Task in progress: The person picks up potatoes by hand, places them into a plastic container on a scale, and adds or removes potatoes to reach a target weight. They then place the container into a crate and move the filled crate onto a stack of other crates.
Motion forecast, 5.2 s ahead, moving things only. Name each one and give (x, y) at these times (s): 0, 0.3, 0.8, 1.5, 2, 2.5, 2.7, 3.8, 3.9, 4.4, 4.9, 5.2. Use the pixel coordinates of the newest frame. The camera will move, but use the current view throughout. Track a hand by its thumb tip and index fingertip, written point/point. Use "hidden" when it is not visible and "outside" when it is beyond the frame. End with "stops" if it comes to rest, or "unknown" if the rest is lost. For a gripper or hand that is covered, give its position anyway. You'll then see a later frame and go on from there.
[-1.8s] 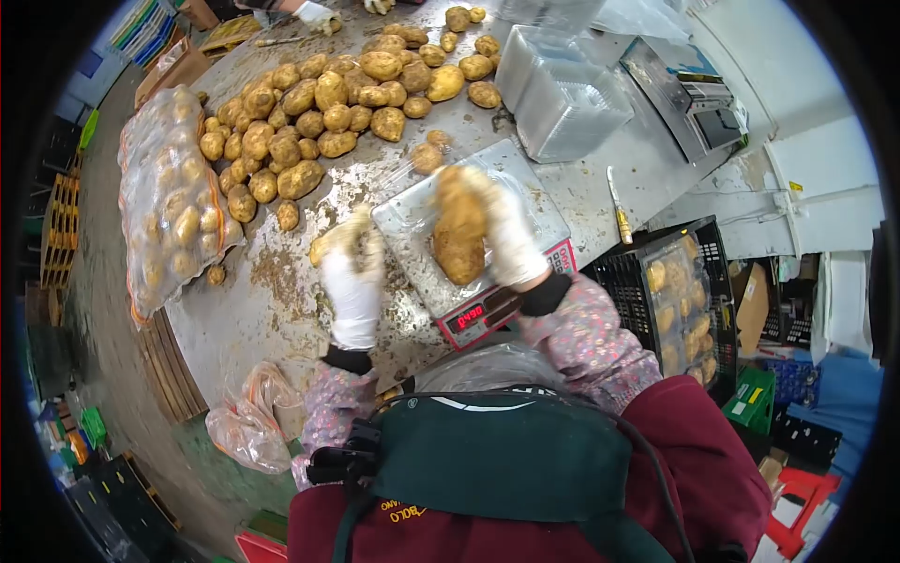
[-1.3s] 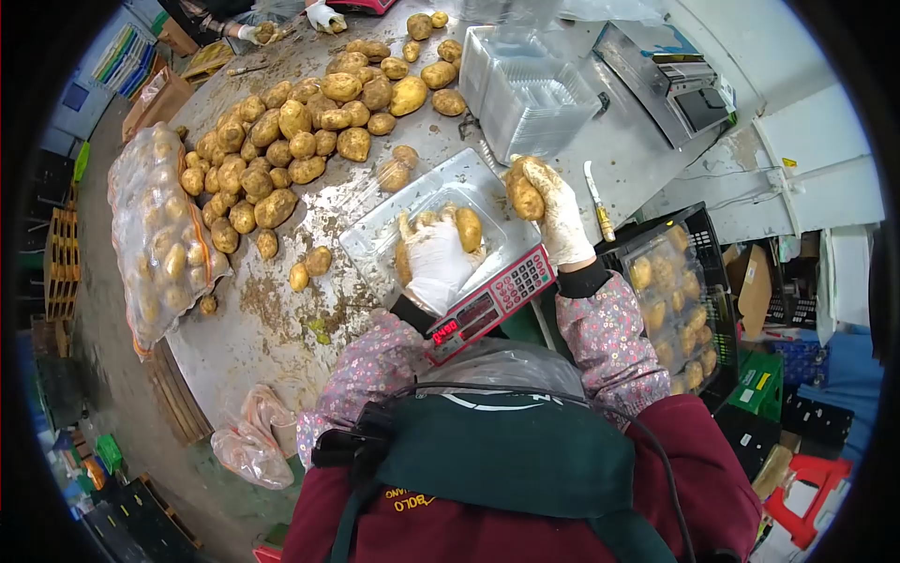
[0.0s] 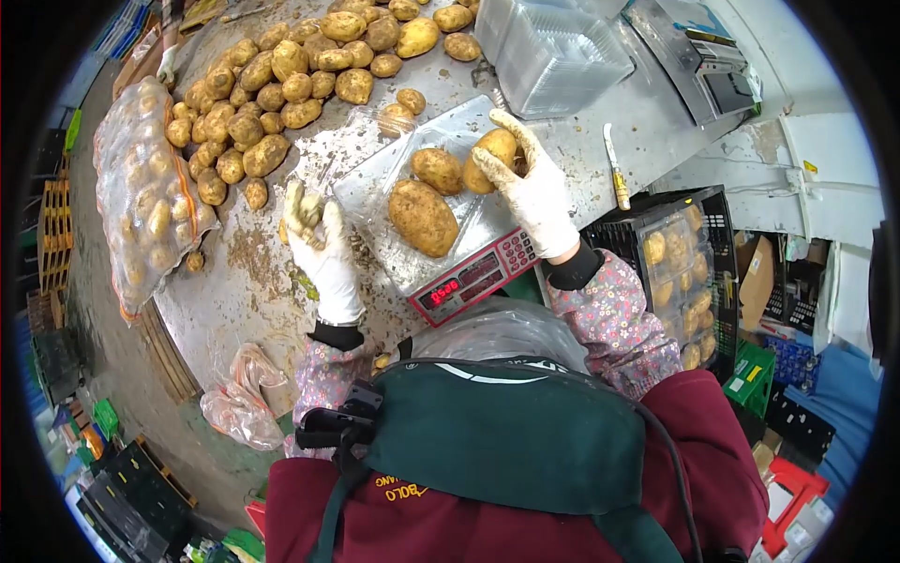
brown oval potato: (437, 170) (437, 170) (437, 170) (437, 170) (481, 169) (631, 310) (657, 332) hidden hidden hidden hidden hidden
large oblong potato: (423, 217) (423, 217) (423, 217) (423, 217) (448, 167) (679, 271) (695, 302) hidden hidden hidden hidden hidden
smooth yellow oval potato: (491, 158) (489, 158) (529, 128) (541, 213) (627, 241) (695, 333) (690, 360) (700, 151) (631, 143) (455, 218) (443, 221) (443, 221)
large yellow-brown potato: (266, 155) (266, 155) (266, 155) (266, 155) (266, 155) (266, 155) (266, 155) (266, 155) (266, 155) (266, 155) (276, 166) (268, 196)
clear plastic clamshell container: (429, 194) (429, 194) (429, 192) (427, 199) (469, 176) (645, 282) (668, 313) hidden hidden hidden hidden hidden
clear plastic clamshell container: hidden hidden hidden hidden hidden hidden (585, 70) (458, 65) (451, 175) (439, 182) stops
left hand: (333, 206)/(299, 187) (318, 233)/(294, 218) (316, 187)/(358, 161) (421, 266)/(412, 260) (392, 186)/(412, 164) (676, 150)/(672, 134) (593, 73)/(586, 57) (477, 131)/(479, 118) (466, 214)/(470, 199) (282, 199)/(258, 190) (288, 177)/(251, 160) (244, 198)/(257, 181)
right hand: (480, 158)/(498, 119) (476, 159)/(498, 121) (548, 93)/(523, 96) (509, 193)/(504, 192) (601, 194)/(572, 202) (692, 307)/(685, 284) (696, 333)/(692, 320) (717, 105)/(694, 90) (628, 90)/(609, 87) (452, 177)/(443, 171) (414, 191)/(407, 188) (357, 183)/(351, 177)

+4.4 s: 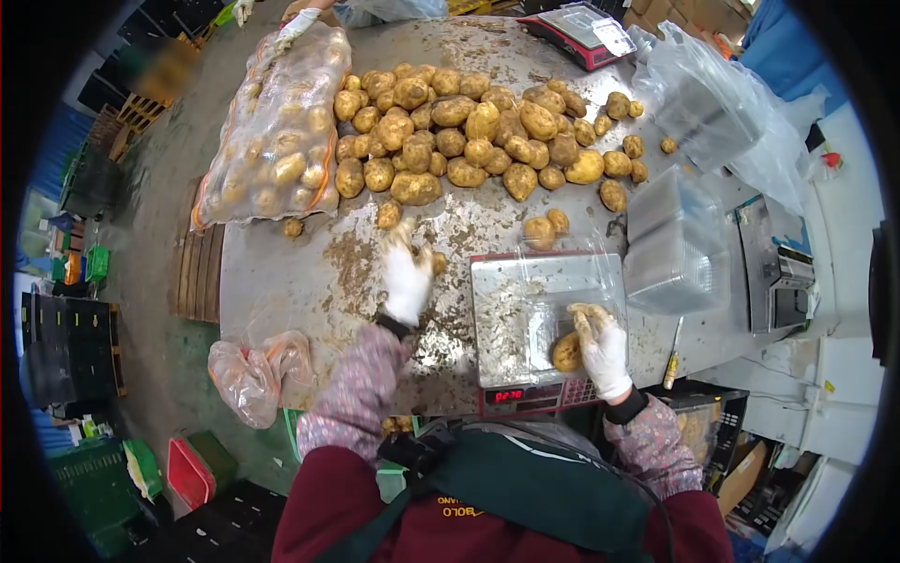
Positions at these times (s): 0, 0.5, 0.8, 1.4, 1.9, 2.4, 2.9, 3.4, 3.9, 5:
large yellow-brown potato: (415, 187) (422, 204) (418, 234) (436, 294) (435, 303) (537, 318) (557, 329) stops
small mottled potato: (388, 214) (388, 214) (388, 214) (388, 214) (388, 214) (388, 214) (388, 214) (388, 214) (424, 253) hidden
left hand: (429, 246)/(413, 223) (430, 223)/(405, 184) (403, 224)/(416, 215) (424, 290)/(432, 281) (407, 287)/(436, 282) (474, 312)/(490, 309) (525, 331)/(525, 305) (353, 257)/(345, 243) (446, 282)/(429, 259) (400, 243)/(380, 211)
right hand: (580, 318)/(576, 309) (553, 316)/(547, 310) (525, 289)/(520, 281) (435, 269)/(447, 262) (467, 275)/(480, 245) (557, 317)/(558, 297) (565, 321)/(604, 292) (616, 306)/(622, 288) (584, 290)/(584, 271) (519, 299)/(513, 277)

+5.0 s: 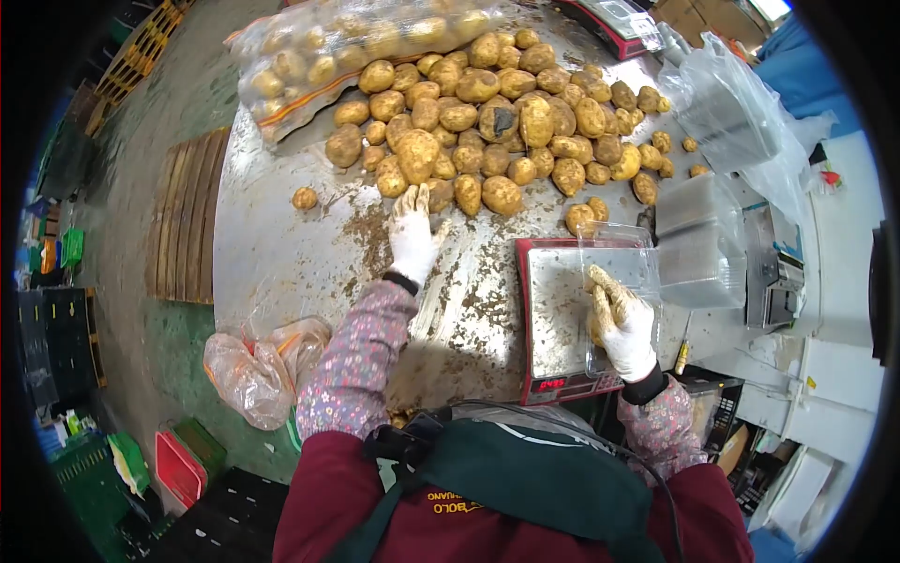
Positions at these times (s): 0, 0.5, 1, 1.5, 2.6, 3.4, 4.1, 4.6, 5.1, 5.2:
smooth yellow oval potato: hidden hidden hidden hidden (641, 351) (493, 263) (498, 281) (502, 294) stops
large yellow-brown potato: (599, 321) (599, 321) (599, 321) (599, 321) (599, 321) (599, 321) (599, 321) (599, 321) (655, 316) (689, 365)
muddy brown potato: (436, 194) (450, 238) (565, 267) (571, 294) (676, 335) (651, 345) (651, 345) (651, 345) (655, 359) (672, 416)
clear plastic clamshell container: (619, 303) (619, 303) (619, 303) (619, 303) (619, 303) (619, 303) (626, 331) (603, 320) (642, 330) (667, 386)
left hand: (445, 223)/(425, 186) (424, 220)/(462, 228) (557, 245)/(564, 250) (556, 270)/(569, 270) (629, 370)/(636, 333) (484, 258)/(477, 249) (639, 296)/(637, 277) (561, 347)/(556, 333) (659, 314)/(655, 295) (713, 350)/(710, 336)
right hand: (599, 297)/(595, 275) (600, 305)/(600, 283) (557, 302)/(572, 235) (633, 278)/(620, 258) (693, 336)/(686, 326) (680, 348)/(689, 342) (687, 338)/(680, 320) (642, 374)/(642, 363) (704, 406)/(691, 396) (724, 415)/(714, 408)

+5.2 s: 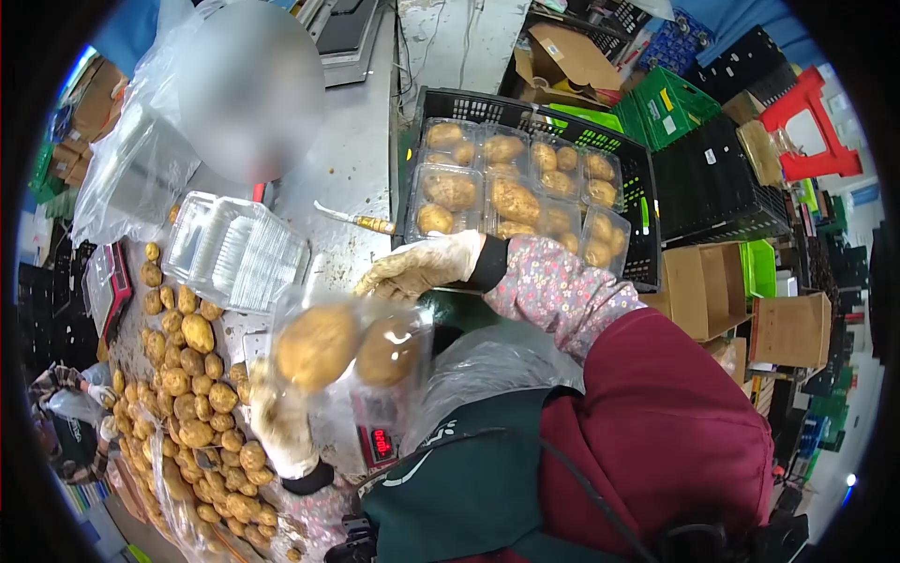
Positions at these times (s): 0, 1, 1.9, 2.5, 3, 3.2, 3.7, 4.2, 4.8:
smooth yellow oval potato: (313, 473) (313, 473) (313, 473) (313, 473) (313, 473) (313, 473) (313, 473) (311, 472) (288, 485)
large round potato: (251, 457) (251, 457) (247, 466) (233, 478) (227, 487) (231, 472) (306, 426) stops
tapered potato: (258, 475) (258, 475) (258, 475) (263, 476) (282, 516) (300, 528) (316, 481) (311, 438) (311, 438)
clear plastic clamshell container: (350, 359) (588, 223) hidden hidden hidden hidden hidden hidden hidden
clear plastic clamshell container: hidden (194, 285) (282, 435) stops
left hand: (260, 397)/(259, 368) (225, 327)/(220, 324) (311, 513)/(300, 512) (260, 476)/(251, 475) (271, 537)/(265, 517) (285, 548)/(276, 531) (286, 506)/(288, 495) (302, 478)/(284, 484) (269, 505)/(270, 492)
right hand: (375, 271)/(363, 298) (591, 195)/(595, 198) (244, 476)/(239, 470) (214, 478)/(220, 484) (207, 489)/(216, 494) (205, 476)/(219, 478) (277, 427)/(286, 414) (263, 395)/(264, 390) (294, 502)/(253, 501)

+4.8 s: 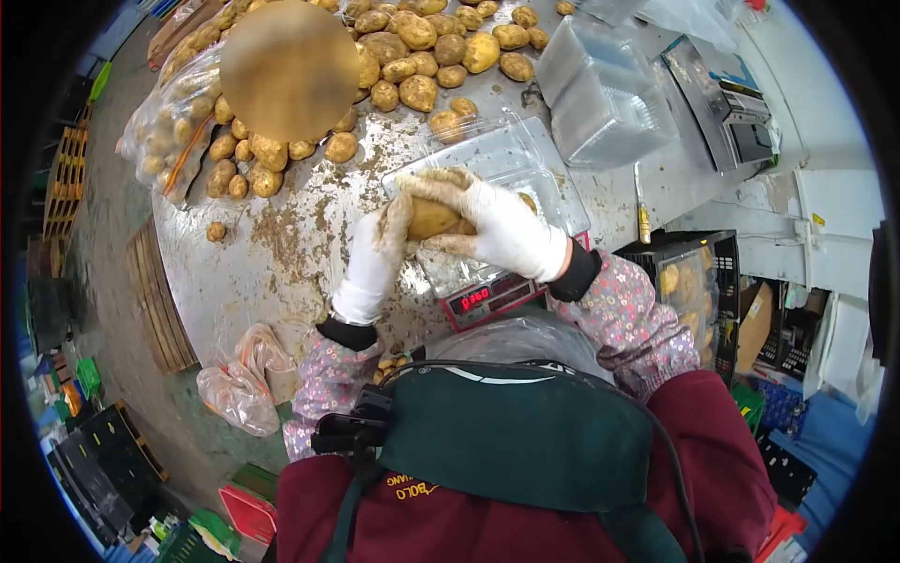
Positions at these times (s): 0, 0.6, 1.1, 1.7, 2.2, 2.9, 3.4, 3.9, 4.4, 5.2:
smooth yellow oval potato: (430, 217) (544, 173) (517, 195) stops
tapered potato: (475, 226) (475, 226) (475, 226) (475, 226) (485, 241) (486, 254) (482, 252) stops
small brown potato: (463, 108) (463, 108) (463, 108) (463, 108) (463, 108) (462, 104) (484, 124) (484, 211) stops
clear plastic clamshell container: (485, 176) (485, 176) (485, 176) (485, 176) (485, 176) (485, 176) (485, 176) (485, 176) (521, 216) (515, 218)
left hand: (399, 198)/(405, 192) (538, 250)/(532, 201) (387, 217)/(384, 202) (405, 194)/(397, 176) (453, 209)/(440, 198) (502, 277)/(494, 227) (507, 266)/(485, 226) (415, 212)/(400, 201) (434, 200)/(451, 185) (413, 169)/(438, 154)
right hand: (443, 239)/(419, 174) (546, 185)/(546, 148) (623, 166)/(606, 157) (604, 208)/(595, 199) (480, 249)/(482, 214) (465, 119)/(453, 102) (486, 108)/(473, 107) (586, 188)/(584, 176) (538, 260)/(541, 237) (466, 307)/(442, 284)

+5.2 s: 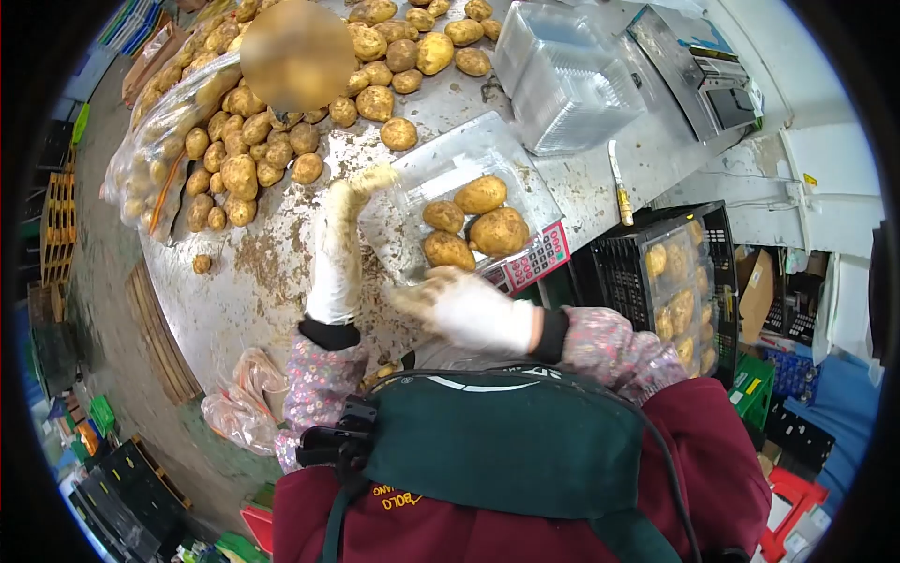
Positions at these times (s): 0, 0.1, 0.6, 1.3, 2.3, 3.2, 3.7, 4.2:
large oblong potato: hidden hidden hidden (681, 312) (681, 312) hidden hidden (630, 506)
smooth yellow oval potato: (481, 194) (481, 194) (481, 194) (507, 199) (661, 414) hidden hidden (518, 518)
large yellow-brown potato: hidden hidden hidden (682, 356) (682, 356) hidden hidden (586, 531)
large round potato: (498, 232) (498, 232) (498, 232) (496, 245) (670, 406) hidden hidden (541, 522)
tapered potato: (449, 251) (449, 251) (449, 251) (441, 205) (695, 397) hidden hidden (553, 541)
small brown potato: (443, 215) (443, 215) (443, 215) (470, 174) (687, 404) hidden hidden (533, 534)
clear plastic clamshell container: hidden hidden hidden (673, 318) (673, 318) hidden hidden (630, 510)
clear plastic clamshell container: hidden hidden hidden (673, 365) (673, 365) hidden hidden (584, 518)
clear plastic clamshell container: (464, 222) (472, 220) (467, 225) (468, 211) (678, 403) hidden hidden (539, 534)
black plastic crate: (668, 289) (668, 289) (668, 289) (668, 289) (668, 289) hidden hidden (601, 494)
left hand: (349, 191)/(379, 169) (383, 210)/(401, 191) (431, 284)/(425, 274) (397, 210)/(411, 189) (671, 233)/(670, 225) unknown
right hand: (431, 317)/(403, 296) (479, 284)/(464, 269) (539, 247)/(531, 233) (622, 229)/(589, 236) (689, 419)/(689, 408) unknown

